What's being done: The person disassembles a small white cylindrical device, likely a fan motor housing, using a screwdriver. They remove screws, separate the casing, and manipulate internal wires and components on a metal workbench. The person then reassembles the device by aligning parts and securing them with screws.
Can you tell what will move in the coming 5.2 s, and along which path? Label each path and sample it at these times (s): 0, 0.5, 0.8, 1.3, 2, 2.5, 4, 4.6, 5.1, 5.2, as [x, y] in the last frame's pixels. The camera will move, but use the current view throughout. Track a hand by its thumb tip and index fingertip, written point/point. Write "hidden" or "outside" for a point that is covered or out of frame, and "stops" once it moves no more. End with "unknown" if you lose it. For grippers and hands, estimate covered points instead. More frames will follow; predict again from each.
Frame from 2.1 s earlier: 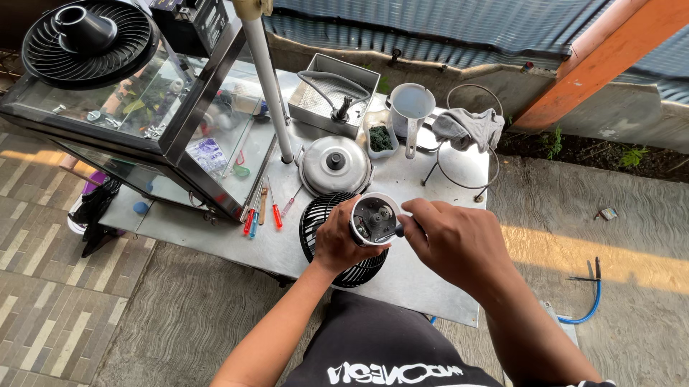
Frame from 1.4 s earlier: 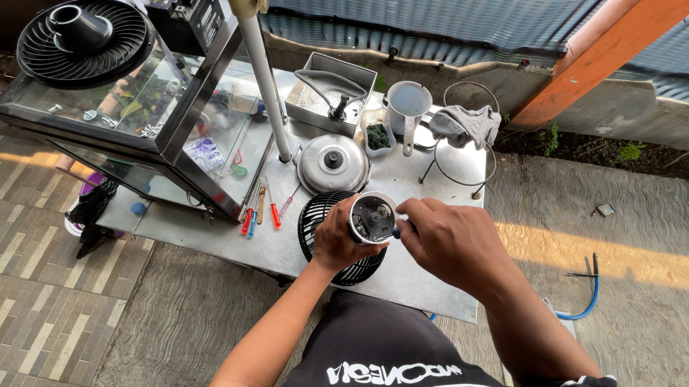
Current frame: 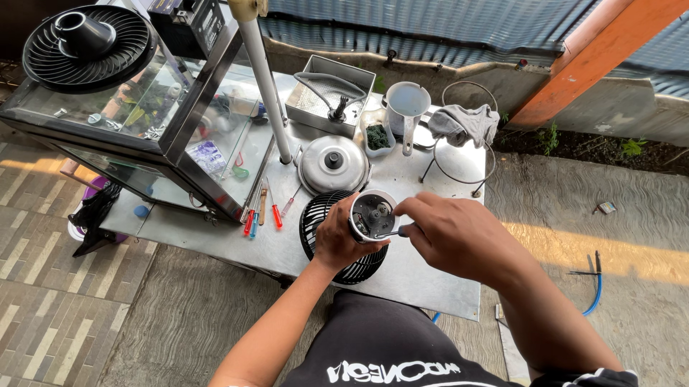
small fan with white cylindrical housing and black grille: [355, 220] [356, 221] [357, 221] [379, 217] [394, 216] [395, 227] [389, 217] stops
screwdriver with dark blue handle: [403, 231] [405, 229] [406, 232] [420, 210] [452, 209] [468, 215] [466, 201] stops
small silver motor on black mounting plate: [374, 215] [375, 216] [376, 213] [392, 211] [412, 208] [410, 220] [403, 206] stops
left hand: [390, 243]/[355, 194] [391, 242]/[357, 196] [386, 241]/[358, 192] [372, 233]/[366, 207] [404, 242]/[396, 186] [402, 248]/[397, 201] [401, 226]/[385, 193] stops
right hand: [408, 233]/[404, 216] [410, 219]/[425, 220] [417, 236]/[405, 226] [414, 222]/[410, 207] [452, 217]/[451, 206] [474, 213]/[474, 201] [478, 197]/[482, 188] stops

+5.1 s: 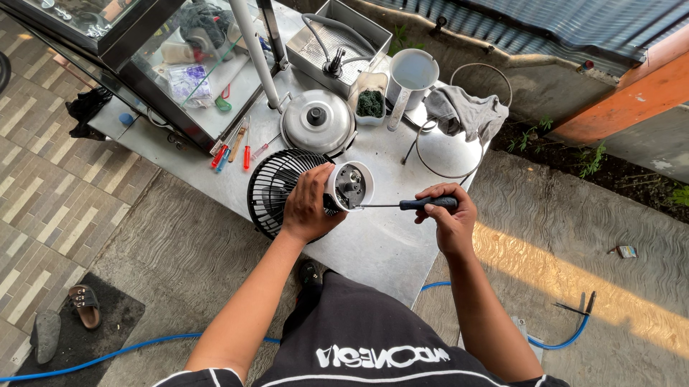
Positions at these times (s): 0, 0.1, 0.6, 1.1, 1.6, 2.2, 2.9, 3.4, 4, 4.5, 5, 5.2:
screwdriver with dark blue handle: [411, 204] [412, 204] [410, 204] [403, 207] [401, 210] [403, 215] [422, 204] [418, 210] [417, 196] [409, 200] [402, 210] [399, 214]
left hand: [345, 207]/[331, 167] [345, 206]/[330, 167] [345, 207]/[330, 167] [343, 209]/[329, 169] [342, 210]/[329, 169] [343, 210]/[329, 168] [349, 209]/[323, 160] [352, 212]/[318, 171] [336, 200]/[335, 194] [342, 204]/[339, 199] [338, 210]/[340, 203] [323, 200]/[325, 193]
right hand: [427, 205]/[434, 195] [426, 204]/[434, 195] [426, 204]/[433, 195] [415, 200]/[418, 197] [413, 210]/[414, 200] [405, 221]/[408, 194] [435, 204]/[436, 197] [433, 208]/[431, 205] [433, 201]/[427, 197] [405, 221]/[406, 209] [384, 195]/[386, 185] [354, 184]/[354, 175]

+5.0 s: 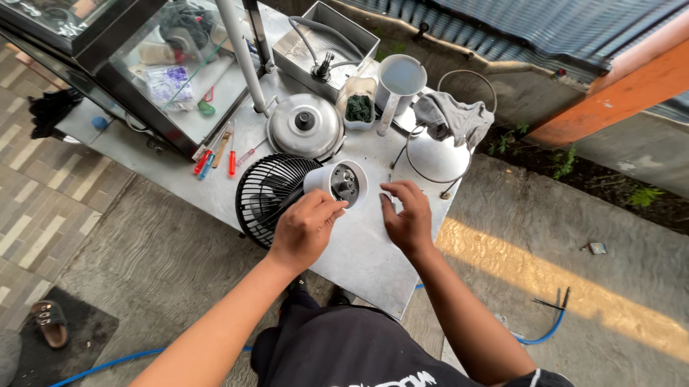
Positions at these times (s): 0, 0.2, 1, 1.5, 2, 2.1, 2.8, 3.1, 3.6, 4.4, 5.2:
small fan with white cylindrical housing and black grille: [317, 184] [317, 184] [317, 184] [317, 184] [317, 184] [317, 184] [317, 184] [317, 184] [317, 184] [338, 201] [334, 205]
screwdriver with dark blue handle: [398, 211] [395, 215] [386, 228] stops
small silver motor on black mounting plate: [344, 183] [344, 183] [344, 183] [344, 183] [344, 183] [344, 183] [344, 183] [344, 183] [344, 183] [353, 197] [353, 207]
tiny metal screw: hidden [332, 192] [143, 185] [86, 155] [74, 48] [73, 41] hidden hidden hidden hidden hidden
left hand: [339, 213]/[341, 206] [324, 203]/[326, 196] [144, 192]/[135, 168] [77, 158]/[62, 132] [11, 61]/outside [20, 57]/[9, 37] [62, 125]/[50, 117] [132, 172]/[136, 158] [287, 229]/[294, 184] [331, 230]/[334, 172] [336, 231]/[346, 183]
right hand: [382, 197]/[384, 188] [354, 187]/[355, 178] [158, 198]/[140, 186] [107, 159]/[97, 154] [81, 53]/[77, 46] [81, 46]/[77, 39] [136, 120]/[138, 115] [206, 190]/[209, 185] [341, 254]/[350, 247] [359, 224]/[363, 219] [350, 212]/[360, 203]

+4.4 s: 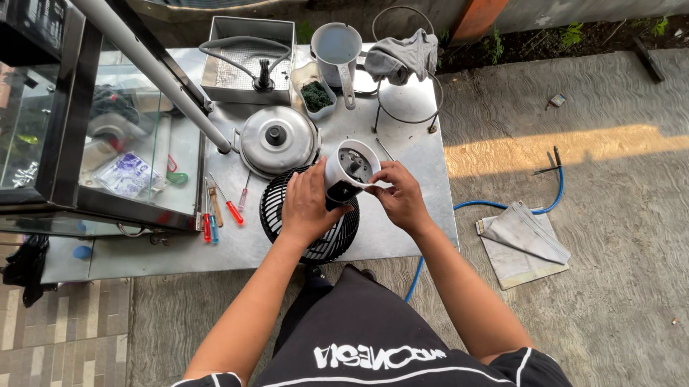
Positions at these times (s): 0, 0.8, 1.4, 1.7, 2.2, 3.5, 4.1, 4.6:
small fan with white cylindrical housing and black grille: [341, 181] [342, 189] [336, 174] [335, 173] [339, 165] [324, 173] stops
screwdriver with dark blue handle: [386, 153] [386, 153] [386, 153] [386, 153] hidden [393, 153] [400, 119] [401, 122]
small silver motor on black mounting plate: [355, 167] [363, 175] [389, 137] [393, 137] [395, 146] [364, 161] [360, 165] [391, 161]
left hand: [350, 210]/[321, 157] [356, 208]/[340, 159] [351, 195]/[323, 146] [371, 189]/[326, 146] [381, 175]/[346, 147] [352, 168]/[354, 149] [349, 176]/[345, 141] [413, 177]/[380, 147]
right hand: [370, 189]/[372, 182] [360, 182]/[363, 169] [394, 120]/[385, 127] [403, 116]/[383, 128] [404, 125]/[380, 136] [394, 170]/[397, 152] [397, 133]/[392, 125] [407, 143]/[395, 140]

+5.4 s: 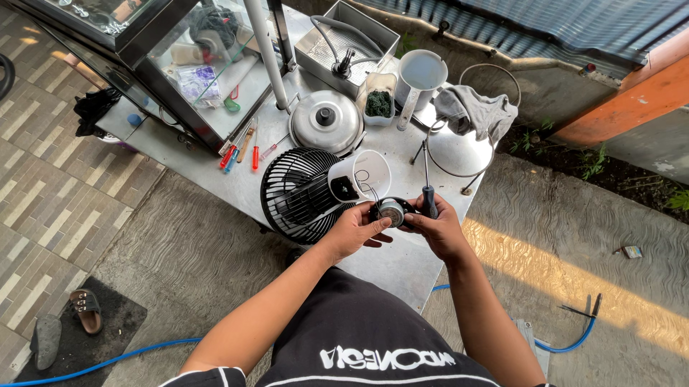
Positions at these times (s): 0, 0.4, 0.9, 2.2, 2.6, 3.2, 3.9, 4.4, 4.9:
screwdriver with dark blue handle: [427, 191] [429, 200] [436, 231] [449, 226] [448, 213] [446, 207] [440, 211] stops
left hand: [388, 219]/[389, 215] [386, 224]/[386, 215] [380, 227]/[382, 213] [398, 221]/[391, 205] [403, 216]/[391, 199] [403, 213]/[389, 194] [398, 211]/[384, 188] stops
right hand: [408, 214]/[414, 205] [421, 211]/[421, 210] [442, 248]/[439, 229] [461, 239]/[454, 221] [461, 225]/[450, 208] [461, 218]/[447, 201] [454, 215]/[436, 209] [443, 214]/[431, 218] [450, 223]/[430, 207]

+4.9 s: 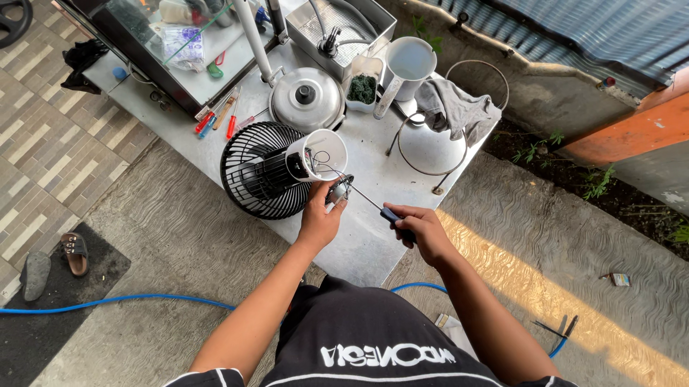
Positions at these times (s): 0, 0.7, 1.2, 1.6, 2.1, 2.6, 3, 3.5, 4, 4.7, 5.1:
screwdriver with dark blue handle: [389, 214] [387, 216] [377, 221] [372, 228] [370, 229] [372, 229] [370, 225] [372, 223] [373, 219] stops
small silver motor on black mounting plate: [339, 190] [338, 194] [329, 197] stops
left hand: [346, 201]/[341, 176] [345, 206]/[340, 182] [333, 210]/[329, 183] [330, 212]/[326, 186] [330, 214]/[326, 185] [331, 214]/[326, 187] [331, 212]/[326, 183] stops
right hand: [397, 223]/[383, 203] [386, 225]/[383, 206] [379, 223]/[377, 219] [377, 226]/[372, 240] [375, 226]/[369, 233] [379, 226]/[371, 227] [363, 235]/[371, 215] [368, 234]/[375, 209] [374, 229]/[378, 207] [374, 222]/[383, 204] [369, 226]/[378, 204]

